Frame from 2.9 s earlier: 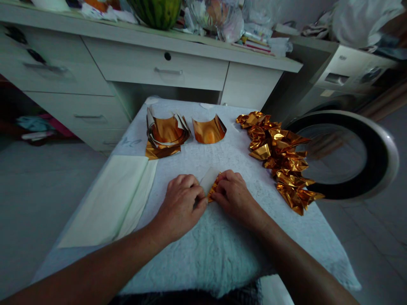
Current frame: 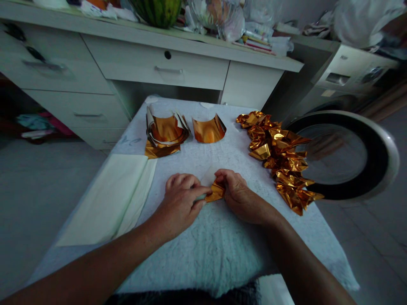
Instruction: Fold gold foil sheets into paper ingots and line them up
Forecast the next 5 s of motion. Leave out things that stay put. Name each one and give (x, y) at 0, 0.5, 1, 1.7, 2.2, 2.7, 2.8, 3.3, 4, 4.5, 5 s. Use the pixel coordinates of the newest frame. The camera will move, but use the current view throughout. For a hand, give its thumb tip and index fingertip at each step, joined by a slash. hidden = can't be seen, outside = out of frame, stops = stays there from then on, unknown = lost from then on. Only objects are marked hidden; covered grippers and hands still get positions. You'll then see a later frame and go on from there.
gold foil sheet with white backing: (215, 191) (213, 186) (209, 185) (203, 176) (204, 177) (205, 176) (202, 177) (200, 184) stops
left hand: (201, 200)/(212, 193) (205, 200)/(211, 196) (194, 189)/(198, 192) (191, 174)/(188, 160) (196, 179)/(192, 177) (203, 188)/(204, 171) (199, 185)/(202, 168) (189, 183)/(203, 173) (195, 184)/(206, 175) (197, 186)/(206, 181) (196, 188)/(207, 181)
right hand: (229, 194)/(214, 179) (227, 181)/(217, 181) (224, 183)/(216, 179) (218, 186)/(216, 186) (213, 194)/(216, 165) (212, 191)/(218, 163) (214, 189)/(218, 165) (215, 192)/(204, 190) (208, 203)/(200, 194) (206, 204)/(201, 195) (210, 191)/(198, 191)

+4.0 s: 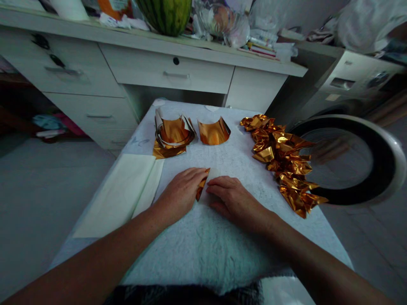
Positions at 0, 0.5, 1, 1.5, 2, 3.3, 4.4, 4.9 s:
left hand: (200, 184)/(210, 176) (202, 186)/(211, 181) (201, 188)/(211, 182) (198, 193)/(208, 183) (199, 191)/(209, 181) (197, 193)/(198, 197) (200, 196)/(199, 196) (201, 197)/(198, 196)
right hand: (212, 203)/(205, 194) (210, 204)/(205, 195) (214, 191)/(202, 191) (206, 200)/(202, 202) (204, 195)/(206, 196) (206, 193)/(207, 196) (206, 192)/(206, 195) (206, 194)/(206, 189)

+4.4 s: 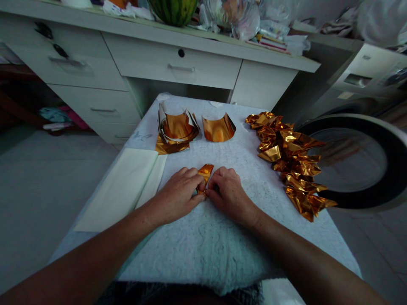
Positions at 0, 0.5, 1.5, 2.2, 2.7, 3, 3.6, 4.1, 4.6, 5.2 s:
gold foil sheet with white backing: (205, 179) (205, 178) (209, 182) (211, 185) (209, 179) (207, 182) (206, 183) (207, 182) stops
left hand: (203, 194)/(201, 194) (204, 195)/(201, 194) (200, 194)/(203, 192) (201, 192)/(200, 188) (195, 171)/(200, 171) (195, 170)/(201, 171) (194, 176)/(205, 172) (198, 182)/(206, 184) (198, 198)/(206, 191) (203, 201)/(206, 194)
right hand: (209, 190)/(209, 193) (208, 192)/(209, 187) (218, 173)/(209, 172) (221, 176)/(221, 178) (218, 180)/(220, 182) (215, 186)/(215, 183) (216, 186)/(211, 186) (218, 202)/(212, 194) (216, 203)/(209, 197) (218, 202)/(213, 199)

